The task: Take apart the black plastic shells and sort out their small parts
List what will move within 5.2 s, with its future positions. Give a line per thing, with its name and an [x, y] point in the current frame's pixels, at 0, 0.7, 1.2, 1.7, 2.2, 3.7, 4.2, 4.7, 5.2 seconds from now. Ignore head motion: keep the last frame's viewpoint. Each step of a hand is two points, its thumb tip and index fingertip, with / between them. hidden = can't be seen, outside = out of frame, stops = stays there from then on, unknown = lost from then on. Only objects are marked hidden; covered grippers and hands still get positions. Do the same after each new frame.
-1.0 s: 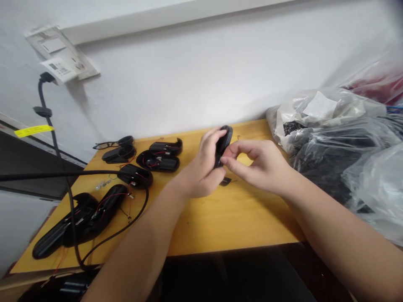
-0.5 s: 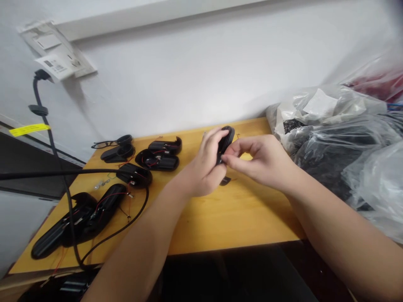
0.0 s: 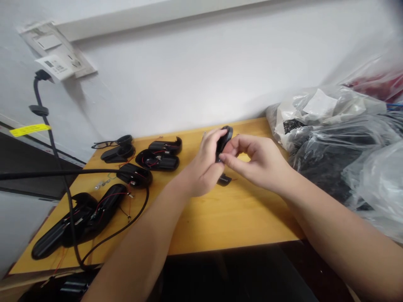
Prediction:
black plastic shell with battery compartment: [224, 146] [223, 146] [222, 147] [222, 147] [225, 145] [221, 143] [219, 146] [220, 145] [208, 149]
right hand: [222, 159]/[228, 158] [221, 157]/[230, 144] [218, 159]/[230, 144] [216, 161]/[229, 150] [219, 155]/[238, 155] [218, 158]/[231, 167] [217, 154]/[226, 166] [214, 156]/[229, 166] [219, 151]/[215, 145]

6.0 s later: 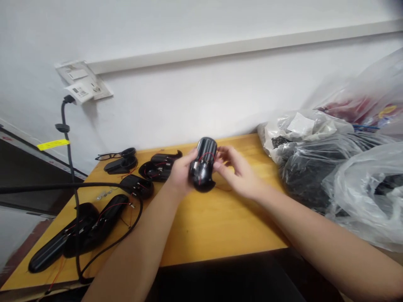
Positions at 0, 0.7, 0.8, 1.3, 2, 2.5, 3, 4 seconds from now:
black plastic shell with battery compartment: [203, 164] [198, 156] [198, 156] [202, 168] [205, 176] [203, 173] [204, 177] hidden
small metal battery contact: hidden hidden hidden hidden hidden hidden [272, 120] [216, 156]
left hand: [199, 148]/[210, 148] [200, 143]/[195, 147] [201, 144]/[196, 147] [211, 154]/[206, 152] [197, 143]/[213, 164] [187, 143]/[209, 159] [191, 146]/[210, 161] unknown
right hand: [213, 165]/[215, 154] [211, 170]/[211, 164] [210, 172]/[211, 167] [271, 138]/[268, 142] [273, 149]/[275, 146] [278, 147]/[281, 143] [275, 120]/[274, 120] [211, 160]/[216, 151]

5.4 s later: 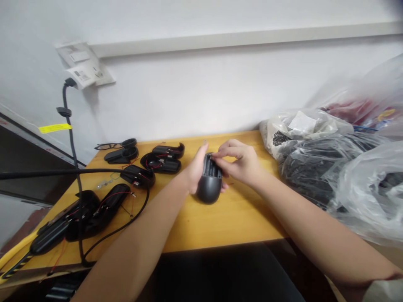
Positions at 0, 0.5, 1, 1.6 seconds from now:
black plastic shell with battery compartment: [210, 179] [213, 181] [228, 193] [233, 201]
small metal battery contact: [211, 156] [215, 154] [219, 160] hidden
left hand: [209, 143]/[224, 166] [213, 153]/[226, 166] unknown
right hand: [215, 158]/[212, 160] [216, 157]/[215, 154] [222, 162]/[225, 166] [228, 173]/[225, 174]

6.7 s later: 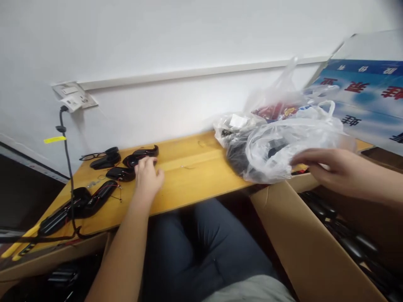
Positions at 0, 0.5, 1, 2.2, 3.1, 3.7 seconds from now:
black plastic shell with battery compartment: [133, 162] [136, 162] [135, 161] [170, 154] [161, 153] [157, 152]
left hand: [160, 168]/[159, 160] [157, 169]/[152, 161] [149, 155]/[152, 155] [172, 138]/[171, 138] [159, 140]/[160, 144] [155, 141]/[156, 143]
right hand: [306, 167]/[290, 168] [275, 159]/[270, 163] [272, 159]/[271, 162] unknown

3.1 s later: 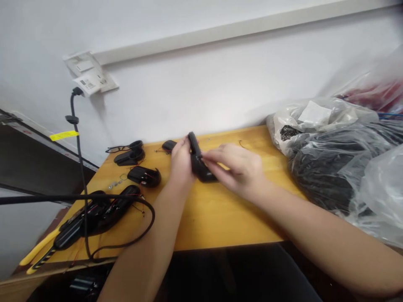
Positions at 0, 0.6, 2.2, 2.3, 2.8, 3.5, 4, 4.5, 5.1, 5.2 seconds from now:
black plastic shell with battery compartment: [198, 159] [192, 158] [194, 157] [194, 157] [196, 160] [201, 158] [207, 154] [207, 156] [201, 155] [205, 158]
left hand: [191, 135]/[193, 142] [186, 137]/[188, 140] [180, 131]/[182, 136] [180, 130]/[182, 135] [186, 132]/[189, 135] [195, 133]/[199, 133] [213, 159]/[207, 127] [212, 161]/[206, 129] [210, 146]/[204, 144] [215, 149]/[208, 148]
right hand: [209, 161]/[198, 160] [206, 166]/[195, 169] [203, 164]/[208, 170] [201, 169]/[211, 174] [198, 181]/[218, 178] [199, 172]/[209, 170] [202, 170]/[217, 170] [201, 172]/[216, 171] [221, 141]/[220, 148] [259, 127]/[256, 130]

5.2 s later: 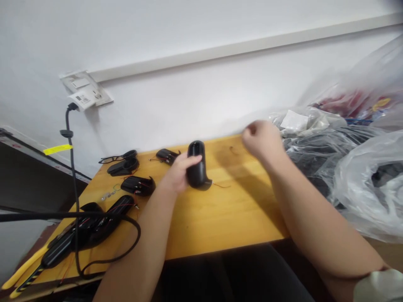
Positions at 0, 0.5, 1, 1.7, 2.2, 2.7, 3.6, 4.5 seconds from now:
black plastic shell with battery compartment: [197, 165] [216, 177] [212, 171] [211, 171] [205, 170] [196, 168] [195, 172] [194, 166]
small metal battery contact: hidden hidden hidden [266, 116] [220, 148] [210, 155] stops
left hand: [206, 156]/[200, 156] [221, 171]/[223, 164] [212, 164]/[216, 153] [212, 165]/[217, 157] [207, 159]/[210, 154] [210, 157]/[201, 156] [208, 161]/[201, 162] [208, 160]/[200, 157]
right hand: [246, 134]/[245, 137] [269, 143]/[273, 137] [269, 142]/[273, 137] [275, 109]/[274, 109] [221, 141]/[222, 144] [209, 151]/[211, 155] [204, 154]/[211, 150] [204, 156]/[204, 157]

